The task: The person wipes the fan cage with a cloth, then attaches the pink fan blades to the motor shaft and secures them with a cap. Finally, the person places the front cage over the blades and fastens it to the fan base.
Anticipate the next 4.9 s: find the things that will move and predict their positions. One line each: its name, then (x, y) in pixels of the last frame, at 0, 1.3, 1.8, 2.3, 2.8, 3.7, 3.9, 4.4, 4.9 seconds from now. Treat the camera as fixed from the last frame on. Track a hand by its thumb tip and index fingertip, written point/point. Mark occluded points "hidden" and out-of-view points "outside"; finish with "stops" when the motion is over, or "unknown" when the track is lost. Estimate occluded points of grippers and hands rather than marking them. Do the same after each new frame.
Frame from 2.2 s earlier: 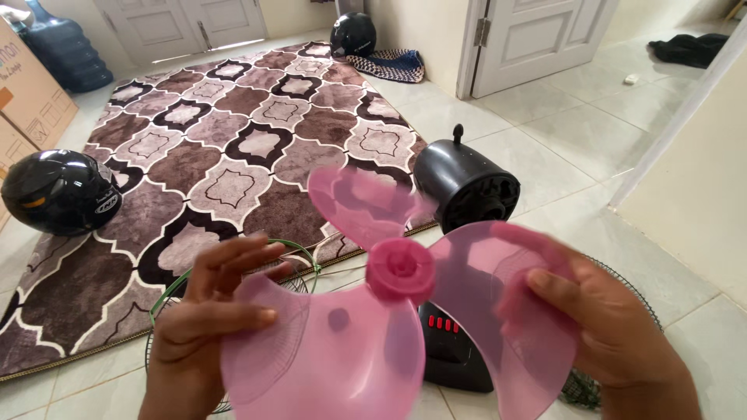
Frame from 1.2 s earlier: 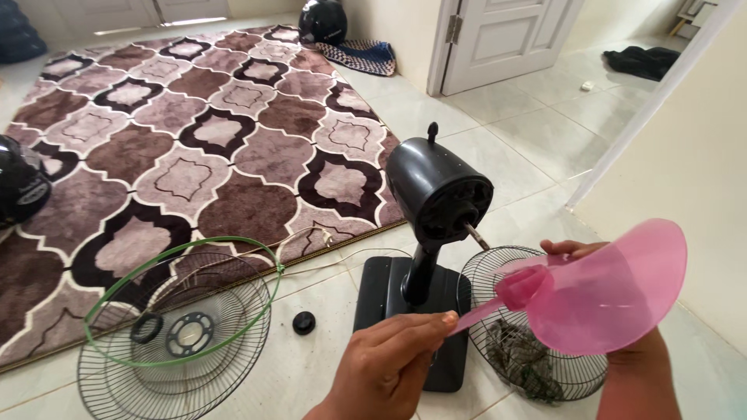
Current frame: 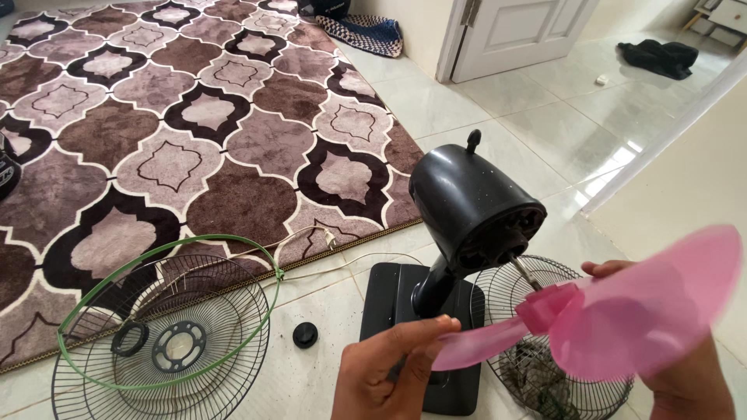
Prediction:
pink fan blades: (551, 310) (564, 275) (560, 246) (563, 256) (559, 258) (561, 259) (560, 256) (554, 262) (552, 266)
black fan motor and base: (453, 264) (453, 264) (430, 273) (419, 289) (420, 292) (414, 244) (406, 242) (404, 245) (397, 241)
left hand: (433, 340)/(446, 325) (438, 163)/(396, 128) (408, 198)/(373, 193) (409, 223)/(364, 224) (412, 224)/(362, 221) (516, 269)/(512, 250) (512, 259)/(513, 247) (506, 266)/(509, 251) (483, 269)/(535, 230)
right hand: (616, 322)/(614, 279) (541, 306)/(580, 241) (548, 283)/(546, 247) (566, 287)/(552, 254) (558, 284)/(563, 235) (570, 283)/(566, 242) (557, 296)/(559, 256) (552, 294)/(557, 248) (577, 281)/(568, 238)

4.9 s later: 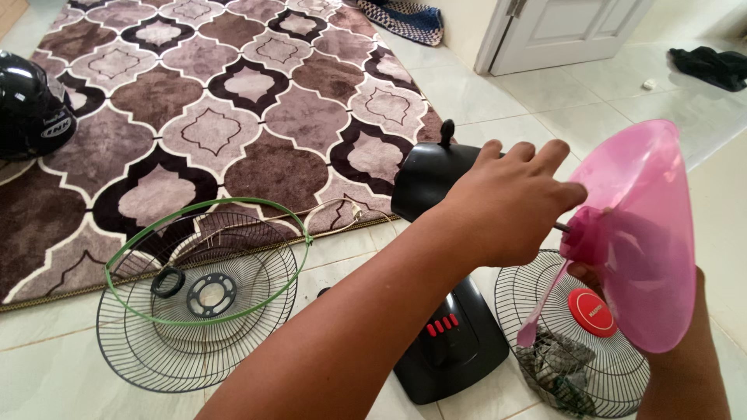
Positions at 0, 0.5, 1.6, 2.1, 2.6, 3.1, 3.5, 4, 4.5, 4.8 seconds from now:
left hand: (522, 230)/(578, 196) (531, 229)/(601, 159) (562, 243)/(602, 160) (555, 255)/(574, 195) (564, 250)/(574, 199) (549, 257)/(580, 183) (555, 237)/(565, 196) (555, 259)/(571, 197) (547, 253)/(578, 214) (548, 237)/(581, 215)
right hand: (612, 250)/(608, 213) (577, 272)/(609, 218) (560, 249)/(582, 214) (557, 253)/(588, 215) (565, 254)/(596, 211) (567, 252)/(584, 215) (553, 249)/(571, 213) (556, 250)/(579, 213) (545, 251)/(553, 233) (548, 258)/(573, 214)

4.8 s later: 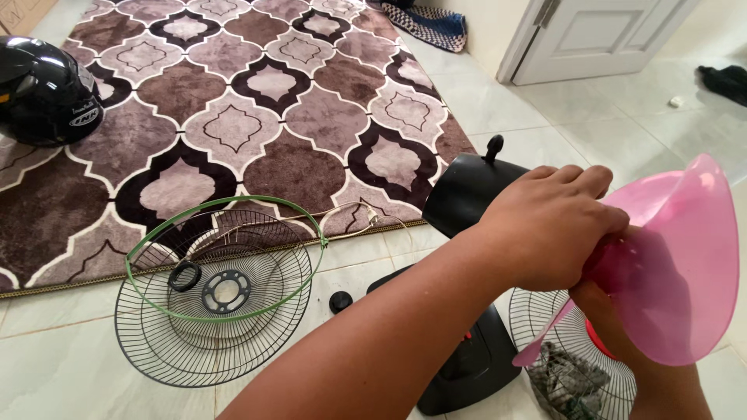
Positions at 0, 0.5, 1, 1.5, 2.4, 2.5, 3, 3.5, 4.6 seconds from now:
black fan motor and base: (467, 216) (467, 217) (467, 219) (467, 221) (469, 219) (470, 219) (468, 218) (463, 208) (496, 246)
left hand: (578, 259)/(614, 240) (582, 256)/(622, 230) (580, 262)/(609, 234) (577, 269)/(604, 239) (575, 269)/(605, 236) (574, 268)/(604, 236) (577, 268)/(604, 234) (593, 288)/(625, 192) (516, 163)/(501, 112)
right hand: (573, 280)/(602, 237) (573, 274)/(596, 233) (570, 286)/(605, 238) (578, 282)/(612, 235) (575, 280)/(605, 236) (576, 280)/(608, 234) (574, 277)/(602, 237) (580, 278)/(605, 233) (592, 275)/(606, 237)

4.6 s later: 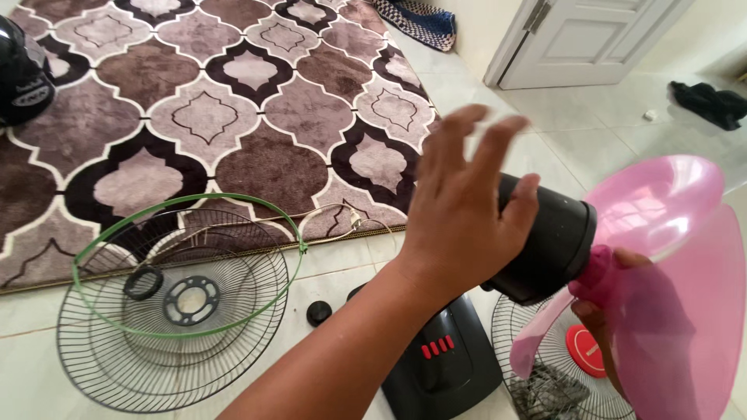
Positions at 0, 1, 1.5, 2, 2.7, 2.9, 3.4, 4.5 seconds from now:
pink fan blades: (601, 276) (589, 263) (587, 287) (483, 241) (492, 241) stops
black fan motor and base: (496, 274) (466, 269) (457, 263) (401, 251) (407, 266) (407, 266) (406, 268) (403, 261)
round black blade cap: (319, 313) (319, 313) (319, 313) (319, 313) (319, 313) (319, 313) (319, 313) (299, 355)
left hand: (529, 186)/(516, 127) (504, 172)/(473, 152) (476, 145)/(431, 124) (383, 152)/(386, 154) (355, 304)/(349, 279) (347, 350)/(339, 322) (341, 379)/(352, 333) (285, 359)/(285, 342)
right hand: (594, 304)/(610, 263) (565, 285)/(598, 242) (535, 290)/(590, 250) (431, 229)/(493, 197) (490, 323)/(500, 315) (453, 359)/(461, 345) (420, 381)/(421, 351) (405, 383)/(411, 347)

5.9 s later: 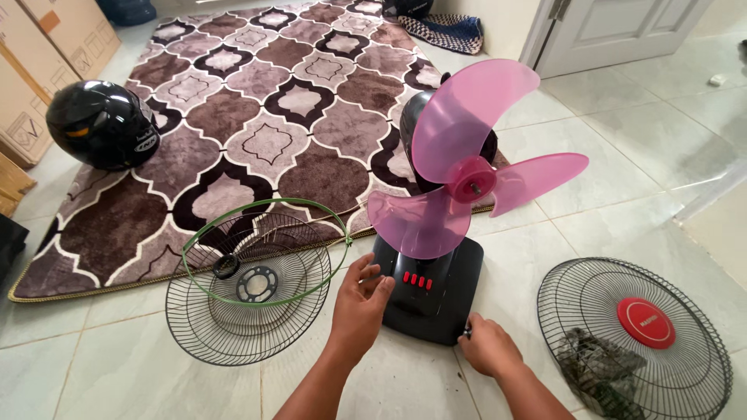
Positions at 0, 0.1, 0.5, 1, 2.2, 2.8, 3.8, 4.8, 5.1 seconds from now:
pink fan blades: (472, 181) (472, 181) (472, 181) (465, 172) (493, 343) (487, 347) (486, 342) (500, 340) (500, 340)
black fan motor and base: (434, 230) (434, 230) (434, 230) (436, 232) (443, 211) stops
black wire rear fan cage: (257, 285) (257, 285) (257, 285) (257, 285) (257, 285) (257, 285) (291, 271) (329, 248) (374, 250)
round black blade cap: (467, 331) (465, 333) (498, 363) stops
green cage rim ring: (265, 252) (265, 252) (265, 252) (265, 252) (265, 252) (265, 252) (270, 221) (301, 244) (301, 244)
left hand: (390, 282)/(374, 258) (392, 277)/(372, 251) (386, 190)/(366, 148) (428, 177)/(427, 146) (375, 217)/(368, 207) (338, 317)/(318, 307) (300, 225)/(290, 221) (430, 357)/(427, 319) (430, 328)/(444, 288)
right hand: (461, 340)/(471, 325) (456, 335)/(473, 314) (483, 203)/(524, 146) (427, 189)/(475, 164) (468, 325)/(491, 333) (466, 337)/(494, 345) (444, 295)/(462, 287) (431, 284)/(426, 267) (512, 248)/(499, 227)

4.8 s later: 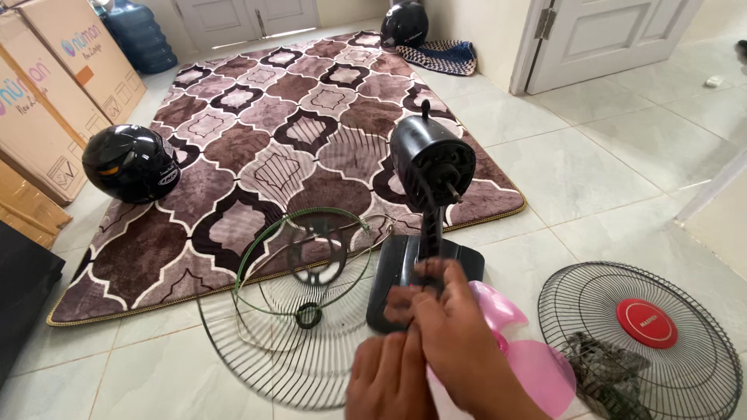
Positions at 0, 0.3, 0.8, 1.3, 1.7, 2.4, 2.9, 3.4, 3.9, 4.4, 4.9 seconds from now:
black wire rear fan cage: (317, 254) (351, 252) (438, 201) (455, 185) (469, 191) (444, 171) stops
left hand: (418, 354)/(413, 319) (411, 324)/(419, 286) (310, 244)/(303, 220) (335, 244)/(336, 221) (352, 253)/(349, 225) (345, 242)/(346, 220) (349, 240)/(358, 232) (346, 238)/(355, 229) (348, 235)/(362, 234) (374, 243)/(375, 226) (375, 239)/(382, 243)
right hand: (416, 287)/(413, 273) (488, 252)/(476, 233) (568, 227)/(561, 202) (583, 198)/(577, 173) (590, 203)/(587, 179) (556, 171)/(551, 151) (539, 170)/(528, 161) (535, 181)/(521, 181) (540, 171)/(532, 181) (533, 170)/(531, 184) (541, 179)/(536, 191)

